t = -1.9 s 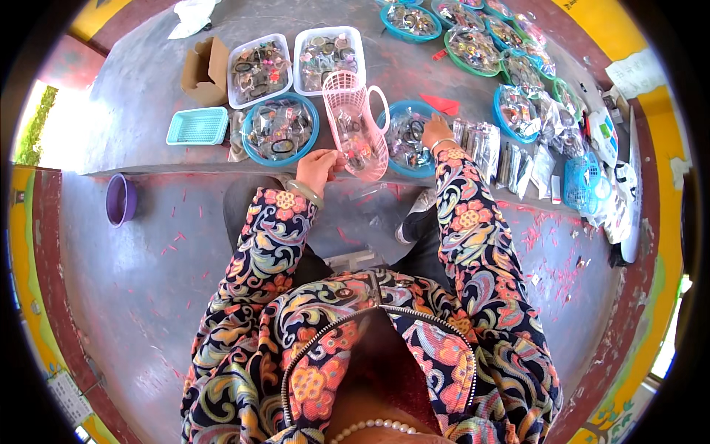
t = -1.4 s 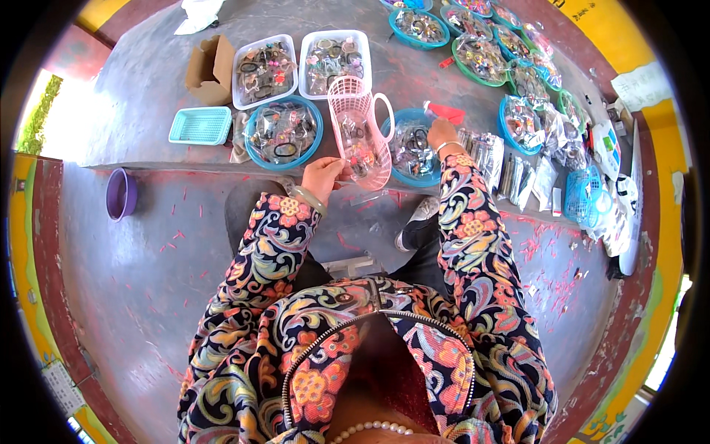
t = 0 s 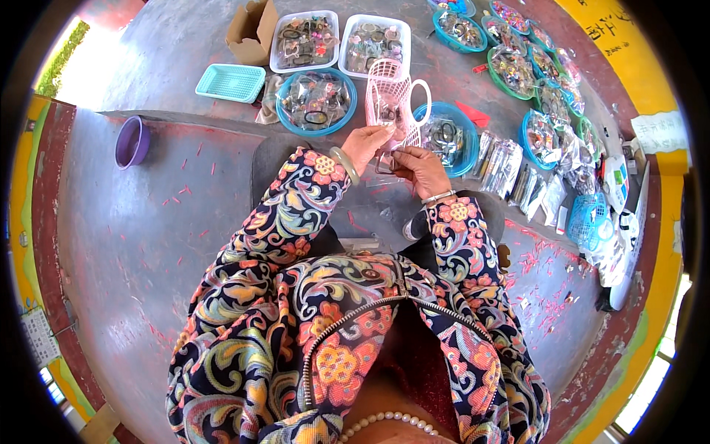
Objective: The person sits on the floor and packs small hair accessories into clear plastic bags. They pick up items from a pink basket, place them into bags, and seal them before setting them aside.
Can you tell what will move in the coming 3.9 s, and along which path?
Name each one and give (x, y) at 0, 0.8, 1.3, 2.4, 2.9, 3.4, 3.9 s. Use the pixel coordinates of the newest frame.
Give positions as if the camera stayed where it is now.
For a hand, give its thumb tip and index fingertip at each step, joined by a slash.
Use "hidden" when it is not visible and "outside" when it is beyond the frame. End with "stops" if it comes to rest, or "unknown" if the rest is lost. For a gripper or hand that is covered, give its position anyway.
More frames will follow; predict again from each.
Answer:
bagged hair tie with purple bead: (387, 160) (395, 161) (395, 161) (398, 158) (396, 157) (403, 147) (407, 151)
left hand: (391, 132)/(398, 134) (393, 148)/(392, 146) (394, 150)/(396, 147) (399, 148)/(400, 150) (397, 145)/(392, 149) (395, 143)/(397, 148) (398, 150)/(397, 156)
right hand: (399, 154)/(396, 152) (401, 153)/(400, 153) (403, 153)/(401, 149) (418, 140)/(417, 138) (412, 141)/(414, 138) (426, 136)/(425, 136) (424, 138)/(421, 135)

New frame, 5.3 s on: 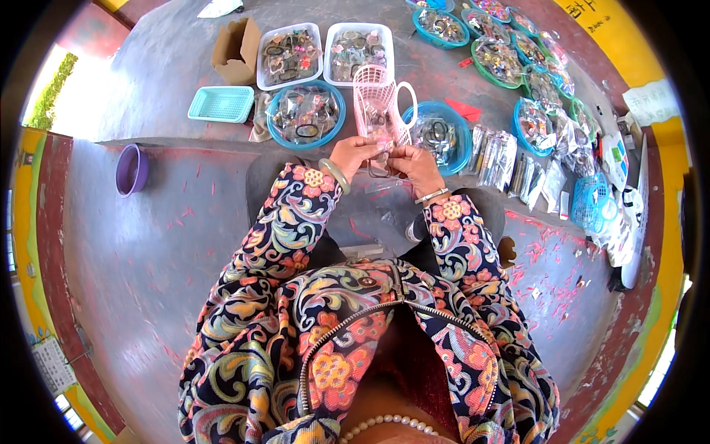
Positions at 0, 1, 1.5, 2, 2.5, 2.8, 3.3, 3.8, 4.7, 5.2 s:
black hair tie in clear wrapper: hidden hidden hidden hidden (459, 100) (418, 133) (385, 144) (391, 162) (393, 142) (391, 141)
empty clear plastic bag: (377, 181) (382, 172) (377, 171) (390, 169) (382, 168) (380, 171) (378, 177) stops
left hand: (379, 144)/(381, 145) (359, 135)/(365, 137) (356, 136)/(363, 141) (368, 143)/(373, 148) (368, 140)/(374, 144) (378, 138)/(381, 141) (372, 138)/(375, 141) (385, 151)/(386, 154) (371, 139)/(374, 139) (367, 135)/(370, 135)
right hand: (392, 161)/(391, 155) (449, 93)/(443, 91) (435, 135)/(436, 132) (444, 138)/(444, 141) (468, 112)/(461, 114) (430, 143)/(423, 142) (399, 147)/(392, 152) (404, 145)/(400, 145) (426, 131)/(420, 134) (413, 139)/(413, 146)

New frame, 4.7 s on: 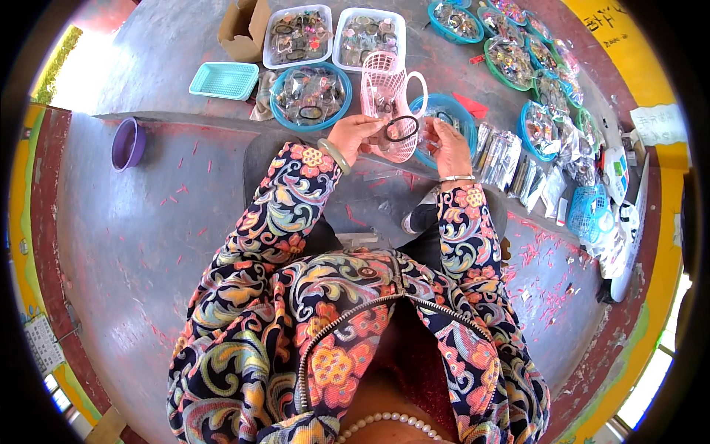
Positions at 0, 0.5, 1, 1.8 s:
black hair tie in clear wrapper: (402, 129) (400, 128) (394, 121) (381, 118)
right hand: (437, 121)/(430, 123) (423, 128)/(422, 135) (414, 130)/(411, 134) (399, 134)/(397, 134)

